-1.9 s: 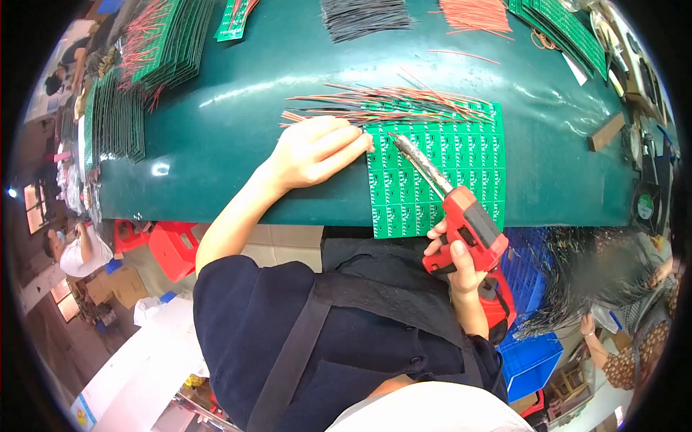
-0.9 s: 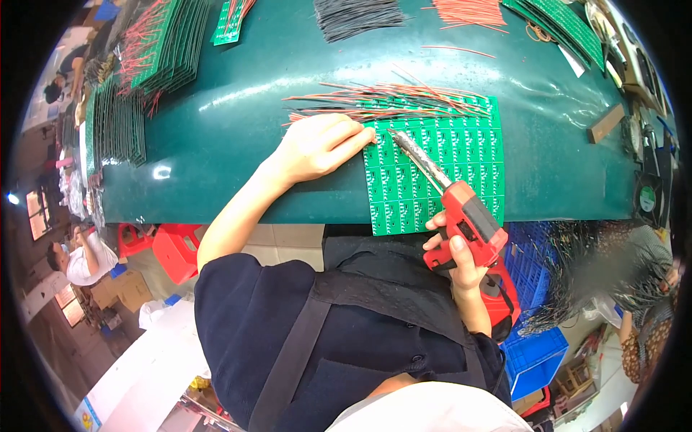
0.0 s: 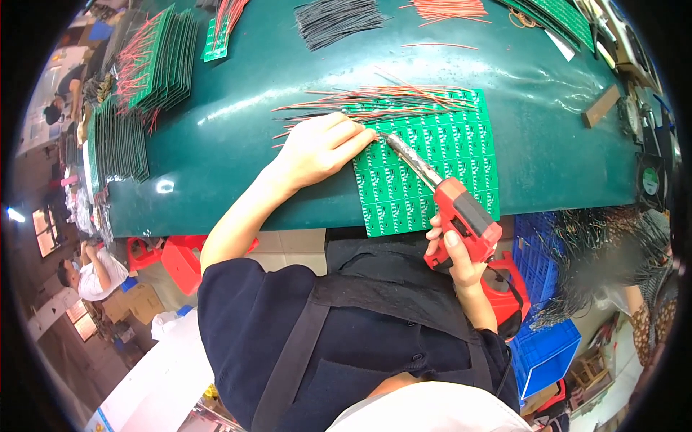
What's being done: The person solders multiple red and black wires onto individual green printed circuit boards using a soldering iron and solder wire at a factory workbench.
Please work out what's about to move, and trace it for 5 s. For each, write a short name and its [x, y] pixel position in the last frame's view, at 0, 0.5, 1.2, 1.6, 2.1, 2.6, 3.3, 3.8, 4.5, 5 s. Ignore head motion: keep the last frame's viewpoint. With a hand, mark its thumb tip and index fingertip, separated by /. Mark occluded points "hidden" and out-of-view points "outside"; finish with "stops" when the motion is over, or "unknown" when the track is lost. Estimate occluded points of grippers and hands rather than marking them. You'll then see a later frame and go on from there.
red soldering gun: [457, 206] [466, 208] [471, 209] [464, 208] [463, 208] [489, 209] [480, 209] [478, 208] [501, 211] [491, 211]
small bunch of red wires: [371, 137] [370, 137] [384, 134] [384, 133] [384, 133] [383, 132] [397, 130] [400, 132] [395, 128] [414, 132]
left hand: [357, 147]/[370, 133] [356, 145]/[369, 133] [376, 140]/[384, 131] [376, 141]/[381, 133] [375, 140]/[379, 133] [376, 141]/[378, 133] [387, 139]/[398, 129] [386, 139]/[399, 129] [381, 131]/[394, 123] [402, 139]/[412, 131]
right hand: [446, 233]/[446, 207] [456, 235]/[457, 201] [461, 233]/[461, 208] [454, 234]/[453, 208] [454, 233]/[454, 210] [479, 235]/[478, 201] [469, 233]/[468, 208] [468, 232]/[467, 207] [489, 238]/[490, 204] [481, 235]/[479, 212]

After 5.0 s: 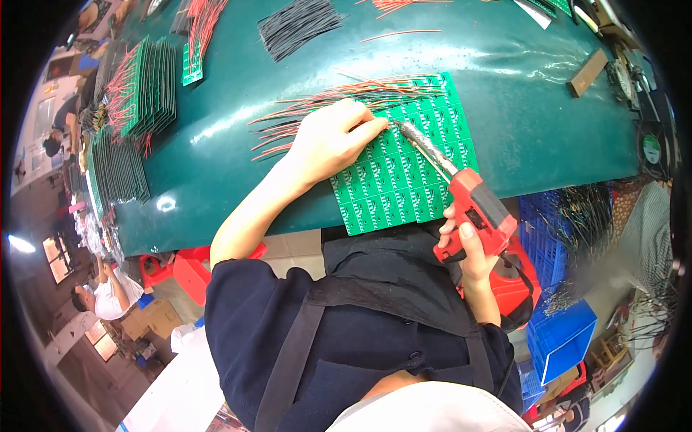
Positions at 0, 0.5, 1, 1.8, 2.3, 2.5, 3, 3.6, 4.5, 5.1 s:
red soldering gun: [472, 198] [492, 200] [522, 194] [524, 177] [518, 178] [515, 178] [494, 195] [483, 193] [483, 192] [502, 196]
small bunch of red wires: [383, 125] [381, 126] [395, 150] [361, 152] [357, 140] [356, 137] [397, 114] stops
left hand: [372, 134]/[381, 125] [373, 134]/[379, 124] [377, 153]/[390, 144] [401, 195]/[413, 185] [401, 176]/[410, 167] [403, 175]/[412, 166] [387, 122]/[396, 112] [386, 122]/[394, 114] [385, 121]/[398, 112] [384, 120]/[399, 111]
right hand: [464, 223]/[461, 200] [482, 230]/[470, 200] [513, 223]/[498, 186] [521, 207]/[504, 163] [513, 207]/[495, 168] [510, 209]/[491, 174] [487, 222]/[478, 191] [474, 219]/[470, 197] [474, 218]/[472, 195] [494, 223]/[486, 188]

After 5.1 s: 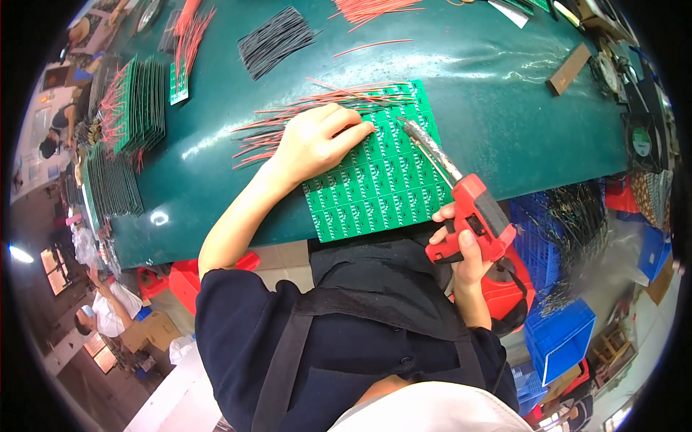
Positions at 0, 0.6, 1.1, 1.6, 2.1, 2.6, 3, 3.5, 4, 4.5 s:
red soldering gun: [475, 203] [464, 201] [476, 204] [479, 203] [487, 205] [491, 205] [483, 202] [514, 205] [530, 206] [617, 240]
small bunch of red wires: [370, 127] [379, 122] [379, 122] [396, 115] [397, 117] [409, 112] [412, 113] hidden hidden hidden
single red wire: [372, 44] [372, 44] [372, 44] [372, 44] [372, 44] [372, 44] [372, 44] [372, 44] [393, 28] [391, 23]
left hand: [355, 134]/[368, 124] [368, 128]/[381, 120] [370, 128]/[377, 123] [384, 125]/[397, 118] [385, 124]/[399, 119] [403, 121]/[411, 113] [407, 119]/[411, 113] [410, 121]/[411, 113] [399, 26]/[390, 22] [298, 53]/[290, 47]
right hand: [466, 231]/[460, 196] [454, 226]/[452, 203] [466, 231]/[460, 197] [467, 226]/[465, 204] [473, 229]/[473, 199] [477, 230]/[477, 202] [469, 227]/[470, 206] [502, 231]/[498, 196] [518, 230]/[516, 197] [598, 264]/[612, 221]

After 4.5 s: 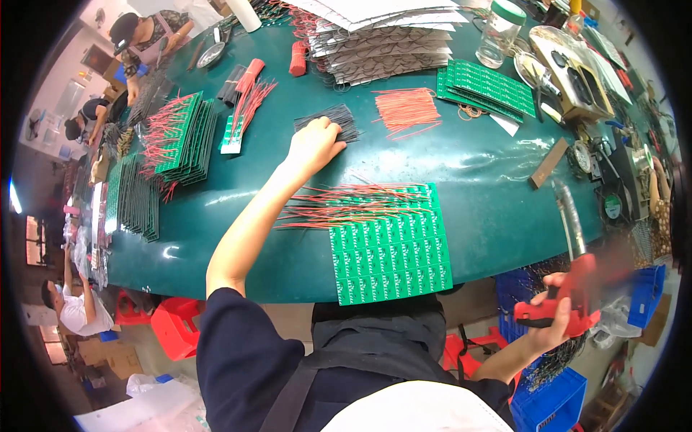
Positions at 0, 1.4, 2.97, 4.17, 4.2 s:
red soldering gun: [582, 279] [443, 277] [408, 297] [416, 290] [416, 290]
small bunch of black wires: [338, 132] [327, 185] [329, 242] stops
left hand: [341, 143]/[336, 136] [307, 187]/[317, 180] [317, 242]/[328, 233] stops
right hand: [568, 300]/[577, 268] [434, 301]/[427, 277] [391, 317]/[396, 288] [404, 311]/[401, 289] [405, 310]/[400, 290]

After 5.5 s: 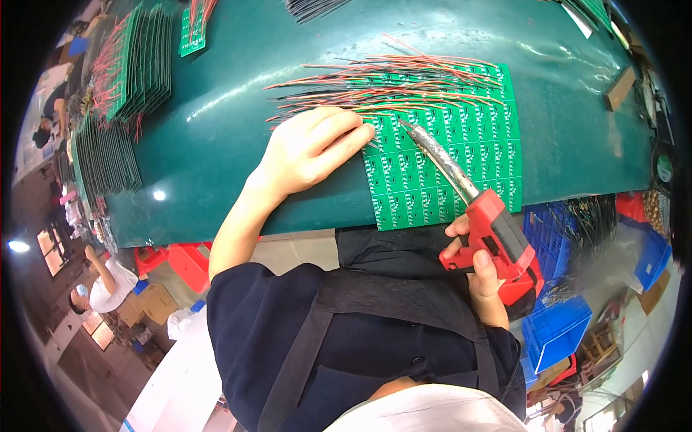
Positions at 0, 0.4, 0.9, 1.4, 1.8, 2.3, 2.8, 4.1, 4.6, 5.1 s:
red soldering gun: [493, 219] [485, 219] [490, 220] [500, 219] [490, 218] [495, 220] [503, 220] [513, 219] [513, 220] [522, 221]
small bunch of black wires: [372, 141] [385, 138] [385, 138] [393, 133] [400, 132] [401, 134] [416, 130] [430, 129] stops
left hand: [351, 143]/[368, 127] [364, 143]/[387, 126] [364, 140]/[386, 126] [375, 135]/[393, 120] [380, 133]/[400, 119] [378, 134]/[399, 122] [392, 133]/[418, 118] [410, 129]/[434, 119] stops
right hand: [481, 252]/[466, 214] [469, 252]/[468, 209] [470, 254]/[467, 208] [482, 253]/[481, 207] [475, 249]/[477, 205] [478, 251]/[480, 206] [486, 250]/[484, 214] [504, 251]/[490, 218] [498, 248]/[489, 216] [510, 251]/[499, 215]

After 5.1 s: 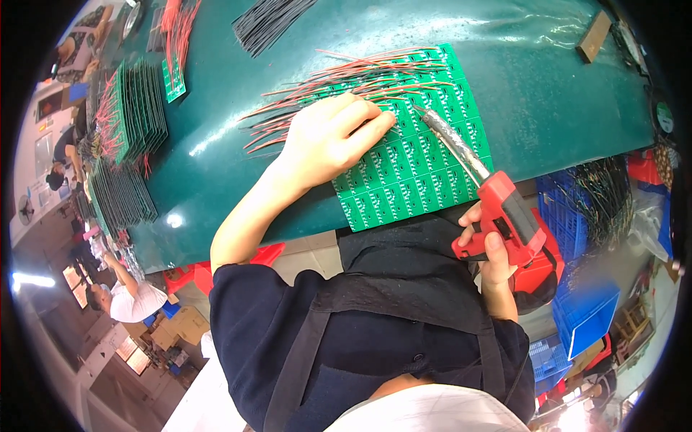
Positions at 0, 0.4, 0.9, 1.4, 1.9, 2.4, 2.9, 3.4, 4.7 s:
red soldering gun: [503, 202] [497, 200] [507, 201] [506, 198] [511, 200] [520, 198] [513, 196] [527, 198] [543, 203]
small bunch of black wires: [390, 126] [400, 118] [397, 118] [411, 108] [411, 108] [424, 97] [427, 103] [427, 101] hidden
left hand: [371, 128]/[387, 113] [381, 122]/[397, 108] [378, 121]/[394, 109] [396, 116]/[408, 105] [394, 112]/[410, 102] [403, 110]/[417, 94] [409, 112]/[422, 101] [412, 106]/[425, 97] [364, 56]/[369, 45]
right hand: [491, 236]/[480, 200] [485, 231]/[474, 204] [495, 235]/[481, 199] [495, 231]/[485, 199] [498, 232]/[487, 195] [507, 229]/[496, 194] [500, 226]/[491, 195] [516, 229]/[506, 190] [532, 228]/[520, 194]

